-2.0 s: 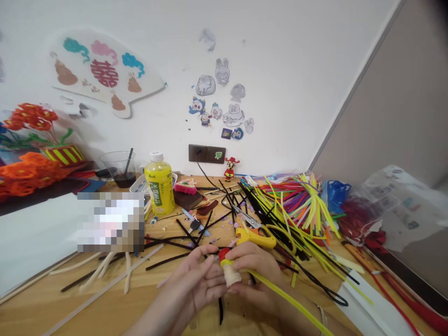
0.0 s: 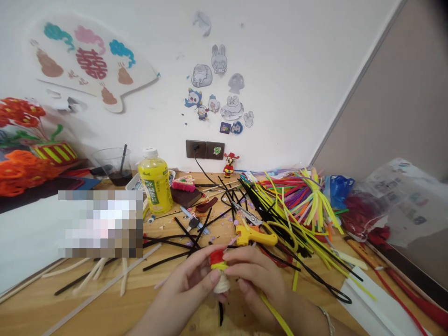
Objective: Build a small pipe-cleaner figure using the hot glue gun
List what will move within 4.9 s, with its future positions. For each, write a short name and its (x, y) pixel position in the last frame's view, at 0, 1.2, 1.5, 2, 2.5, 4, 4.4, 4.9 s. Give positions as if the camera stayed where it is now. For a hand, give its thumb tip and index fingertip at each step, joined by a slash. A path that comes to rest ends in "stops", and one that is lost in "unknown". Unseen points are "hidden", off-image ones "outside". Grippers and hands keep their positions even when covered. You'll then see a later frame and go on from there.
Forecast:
red and cream pipe-cleaner figure: (220, 271) (228, 256) (229, 253) (219, 266) (218, 266) (218, 279) (217, 281) (218, 284)
yellow pipe cleaner: (273, 311) (297, 292) (302, 288) (268, 297) (264, 303) (254, 312) (259, 327) (257, 333)
left hand: (227, 272)/(227, 250) (185, 231)/(181, 234) (202, 240)/(198, 262) (231, 269)/(228, 281) (225, 265)/(232, 269) (226, 270)/(219, 286) (226, 273)/(216, 289) (224, 277)/(216, 295)

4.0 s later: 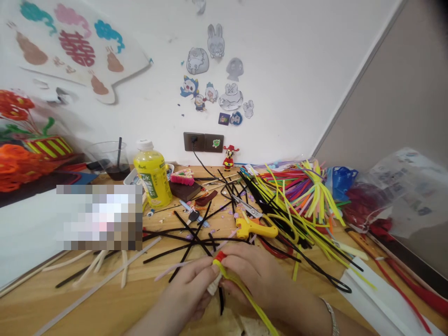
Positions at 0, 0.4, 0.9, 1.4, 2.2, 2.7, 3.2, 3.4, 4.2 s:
red and cream pipe-cleaner figure: (217, 272) (217, 273) (218, 276) (218, 274) (221, 262) (221, 269) (218, 261) (210, 249) (198, 233)
yellow pipe cleaner: (253, 303) (259, 316) (257, 321) (266, 304) (267, 288) (300, 256) (254, 286) (262, 240) (257, 228)
left hand: (225, 263)/(219, 278) (225, 265)/(215, 281) (223, 269)/(215, 287) (226, 267)/(218, 280) (195, 237)/(187, 256) (225, 254)/(226, 271) (220, 255)/(220, 252) (211, 255)/(212, 242) (196, 241)/(196, 227)
right hand: (226, 281)/(217, 267) (231, 276)/(215, 272) (231, 277)/(218, 276) (231, 278)/(220, 275) (234, 255)/(226, 259) (230, 254)/(228, 263) (229, 266)/(221, 264) (248, 228)/(240, 220) unknown

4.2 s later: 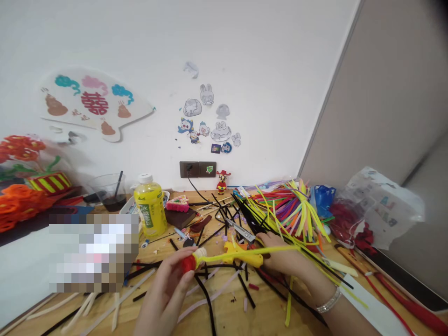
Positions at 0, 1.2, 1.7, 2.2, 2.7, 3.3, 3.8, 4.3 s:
red and cream pipe-cleaner figure: (194, 260) (185, 253) (191, 256) (194, 260) (200, 263) (205, 273) (210, 283) (212, 287)
yellow pipe cleaner: (252, 252) (220, 203) (242, 220) (252, 231) (227, 235) stops
red-handled scissors: hidden (240, 236) (224, 262) (221, 269) (242, 233) (256, 232) stops
left hand: (192, 269)/(192, 255) (184, 249)/(180, 248) (195, 259)/(191, 252) (199, 263)/(198, 258) (196, 261)/(198, 254) (203, 266)/(204, 260) (209, 282)/(212, 277) (211, 282)/(211, 283)

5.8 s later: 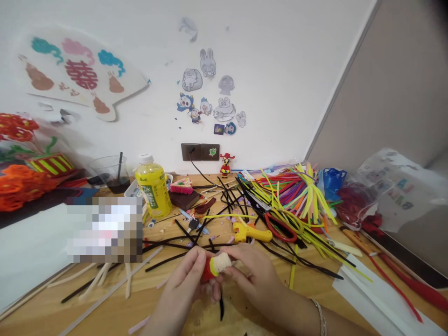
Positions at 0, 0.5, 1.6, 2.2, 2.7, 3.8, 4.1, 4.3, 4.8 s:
red and cream pipe-cleaner figure: (216, 266) (219, 260) (218, 271) (221, 273) (223, 278) (225, 283) (223, 272) (223, 276) (219, 263)
left hand: (211, 252)/(217, 264) (215, 268)/(217, 254) (213, 275)/(216, 253) (213, 280)/(217, 263) (217, 290)/(220, 269) (219, 291)/(226, 280) (216, 281)/(219, 269) (217, 285)/(222, 271) (216, 270)/(219, 261)
right hand: (227, 268)/(220, 253) (224, 261)/(224, 264) (225, 286)/(217, 271) (228, 292)/(218, 272) (229, 293)/(220, 271) (236, 292)/(221, 275) (230, 283)/(221, 266) (228, 284)/(220, 269) (232, 267)/(224, 256)

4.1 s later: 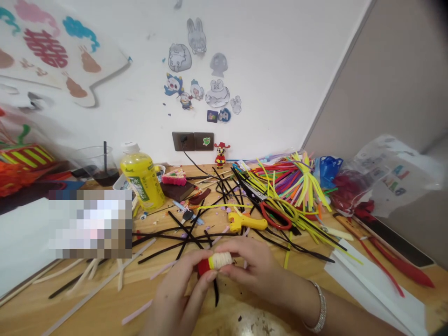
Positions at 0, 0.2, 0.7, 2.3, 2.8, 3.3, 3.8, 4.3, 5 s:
red and cream pipe-cleaner figure: (215, 263) (215, 267) (211, 254) (217, 239) (217, 240) (217, 240) (217, 239) (210, 249) (204, 249)
cream pipe cleaner: hidden hidden hidden (114, 230) (120, 217) (124, 220) (105, 199) (140, 251) (137, 286)
left hand: (208, 272)/(212, 260) (209, 276)/(214, 262) (208, 261)/(212, 251) (83, 260)/(97, 265) (105, 245)/(123, 247) (115, 242)/(131, 243) (135, 217)/(125, 225) (209, 260)/(217, 259) (195, 255)/(199, 240)
right hand: (222, 275)/(213, 257) (220, 275)/(212, 260) (224, 258)/(216, 247) (225, 233)/(226, 239) (225, 232)/(226, 238) (225, 232)/(225, 238) (224, 232)/(225, 237) (222, 239)/(217, 254) (198, 285)/(191, 255)

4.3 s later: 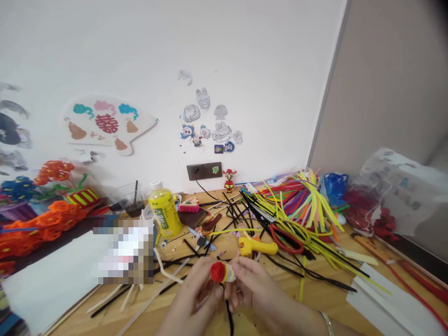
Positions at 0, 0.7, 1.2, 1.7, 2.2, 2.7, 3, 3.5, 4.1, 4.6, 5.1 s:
red and cream pipe-cleaner figure: (223, 273) (217, 273) (208, 259) (224, 279) (232, 292) (235, 297) (234, 298) (238, 306) (223, 281) (223, 285) (231, 297)
cream pipe cleaner: (166, 273) (164, 304) (254, 305) (263, 279) (237, 286) (247, 276) (249, 274) (275, 306) (235, 290) (229, 290) (237, 289)
left hand: (223, 284)/(230, 283) (209, 278)/(214, 264) (213, 262)/(212, 257) (225, 272)/(226, 275) (237, 293)/(236, 290) (241, 311)/(235, 295) (230, 308)/(236, 291) (229, 313)/(240, 302) (216, 287)/(222, 278) (221, 290)/(227, 289) (230, 302)/(236, 306)
right hand: (232, 262)/(230, 278) (213, 306)/(207, 278) (241, 251)/(233, 256) (256, 246)/(250, 247) (238, 289)/(240, 290) (239, 292)/(239, 290) (236, 294)/(240, 290) (233, 290)/(237, 286) (232, 298)/(226, 301) (233, 294)/(238, 299) (232, 292)/(238, 293)

